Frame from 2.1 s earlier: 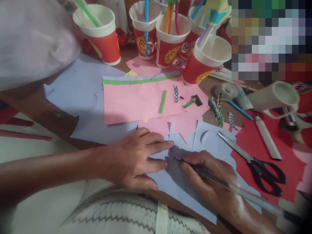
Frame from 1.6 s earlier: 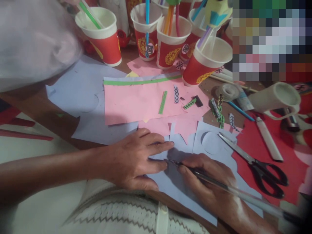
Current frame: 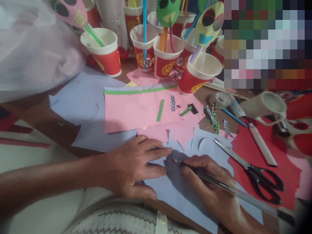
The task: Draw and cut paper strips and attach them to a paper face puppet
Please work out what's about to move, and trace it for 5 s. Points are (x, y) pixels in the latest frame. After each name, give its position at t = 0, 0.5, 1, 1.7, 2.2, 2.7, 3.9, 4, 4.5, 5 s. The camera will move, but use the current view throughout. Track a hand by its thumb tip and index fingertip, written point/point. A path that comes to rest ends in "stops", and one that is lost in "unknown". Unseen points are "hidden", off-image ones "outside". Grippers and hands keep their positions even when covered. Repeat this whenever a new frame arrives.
clear ballpoint pen with black ends: (231, 189) (230, 191) (227, 193) (224, 192) (226, 192) (226, 192) (229, 177) (229, 179) (224, 183) (222, 183)
left hand: (159, 201)/(166, 173) (159, 200)/(167, 170) (159, 200)/(167, 170) (157, 200)/(166, 170) (158, 199)/(166, 170) (158, 200)/(166, 170) (158, 198)/(170, 167) stops
right hand: (185, 168)/(187, 170) (184, 169)/(186, 171) (182, 170)/(183, 171) (182, 171)/(185, 173) (182, 170)/(183, 169) (180, 170)/(182, 172) (191, 160)/(191, 162) (189, 160)/(190, 162) (185, 166)/(186, 166) (184, 164)/(183, 164)

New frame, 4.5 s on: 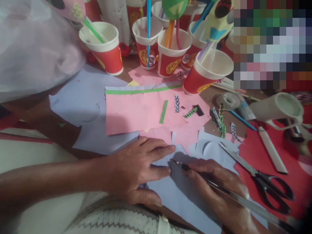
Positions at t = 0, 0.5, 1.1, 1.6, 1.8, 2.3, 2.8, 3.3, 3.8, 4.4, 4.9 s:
clear ballpoint pen with black ends: (232, 194) (230, 195) (229, 196) (231, 195) (232, 196) (229, 196) (237, 189) (241, 187) (231, 174) (225, 177) (226, 177)
left hand: (161, 209)/(171, 172) (160, 209)/(170, 172) (160, 206)/(170, 172) (159, 206)/(170, 173) (161, 202)/(171, 172) (161, 206)/(170, 171) (162, 202)/(172, 172) (163, 202)/(173, 167) (164, 202)/(171, 166) (163, 197)/(171, 165) (165, 199)/(172, 165)
right hand: (189, 172)/(190, 172) (188, 170)/(187, 171) (190, 171)/(191, 175) (188, 170)/(188, 170) (190, 170)/(189, 171) (189, 172)/(189, 174) (200, 166)/(201, 158) (199, 167)/(204, 167) (188, 159)/(191, 163) (185, 161)/(188, 164) (186, 159)/(192, 163)

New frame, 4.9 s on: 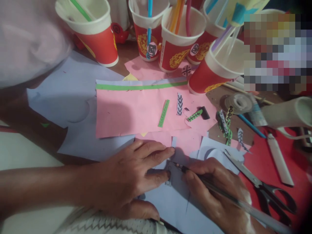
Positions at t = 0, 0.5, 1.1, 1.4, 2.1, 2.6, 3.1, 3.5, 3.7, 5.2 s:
clear ballpoint pen with black ends: (234, 201) (233, 202) (233, 202) (231, 202) (239, 205) (266, 191) (258, 198) (246, 203) (245, 201) (244, 200)
left hand: (161, 220)/(170, 176) (160, 222)/(169, 176) (159, 217)/(169, 177) (160, 214)/(168, 175) (160, 218)/(170, 178) (160, 215)/(169, 173) (162, 220)/(172, 174) (163, 213)/(171, 174) stops
right hand: (187, 171)/(193, 178) (186, 175)/(190, 180) (188, 174)/(195, 184) (185, 174)/(190, 180) (189, 175)/(194, 183) (220, 161)/(220, 156) (195, 165)/(201, 165) (186, 169)/(191, 174) (185, 170)/(191, 175) (186, 166)/(193, 174)

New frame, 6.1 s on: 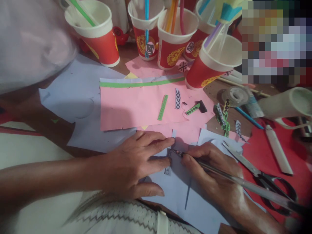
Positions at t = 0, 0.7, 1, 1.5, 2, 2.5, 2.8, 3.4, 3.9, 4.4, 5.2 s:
clear ballpoint pen with black ends: (239, 181) (248, 166) (249, 167) (246, 173) (237, 178) (233, 178) (234, 177) (233, 177) (234, 178) stops
left hand: (164, 195)/(170, 163) (164, 194)/(171, 162) (159, 177)/(169, 156) (162, 177)/(173, 157) (166, 186)/(171, 157) stops
right hand: (185, 155)/(191, 162) (198, 149)/(202, 152) (201, 145)/(205, 141) (192, 153)/(195, 154) (187, 155)/(192, 159) (183, 156)/(190, 161) (185, 153)/(191, 157) (184, 155)/(189, 160) (186, 155)/(191, 159) (183, 155)/(189, 158) (184, 154)/(188, 158)

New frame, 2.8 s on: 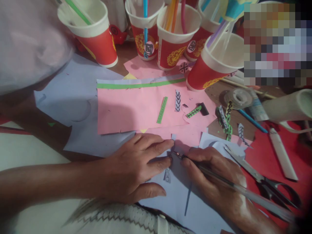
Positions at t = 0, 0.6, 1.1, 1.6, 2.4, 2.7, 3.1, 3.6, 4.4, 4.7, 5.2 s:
clear ballpoint pen with black ends: (237, 187) (236, 187) (238, 188) (237, 188) (239, 189) (248, 179) (249, 178) (247, 178) (236, 188) stops
narrow light blue paper strip: (170, 159) (170, 159) (169, 159) (170, 160) (170, 159) (170, 159) (168, 161) (169, 164) (171, 168) stops
right hand: (185, 159)/(192, 164) (184, 161)/(189, 166) (186, 161)/(192, 165) (184, 160)/(189, 164) (184, 160)/(188, 164) (191, 158)/(197, 160) (195, 155)/(199, 147) (192, 155)/(196, 153) (187, 162)/(190, 167) stops

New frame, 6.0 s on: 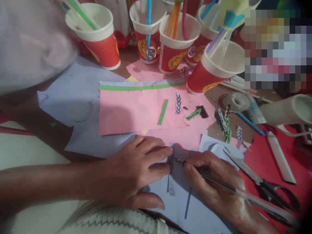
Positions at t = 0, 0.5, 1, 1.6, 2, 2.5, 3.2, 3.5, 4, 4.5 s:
clear ballpoint pen with black ends: (236, 191) (238, 191) (237, 193) (242, 193) (249, 178) (249, 180) (240, 195) stops
narrow light blue paper strip: (172, 170) (172, 169) (172, 169) (172, 170) (172, 171) (168, 175) stops
right hand: (187, 164)/(193, 171) (183, 164)/(189, 170) (186, 165)/(190, 173) (188, 165)/(192, 173) (196, 157)/(200, 158) (197, 157)/(202, 153) (186, 165)/(191, 172) (184, 164)/(189, 170) stops

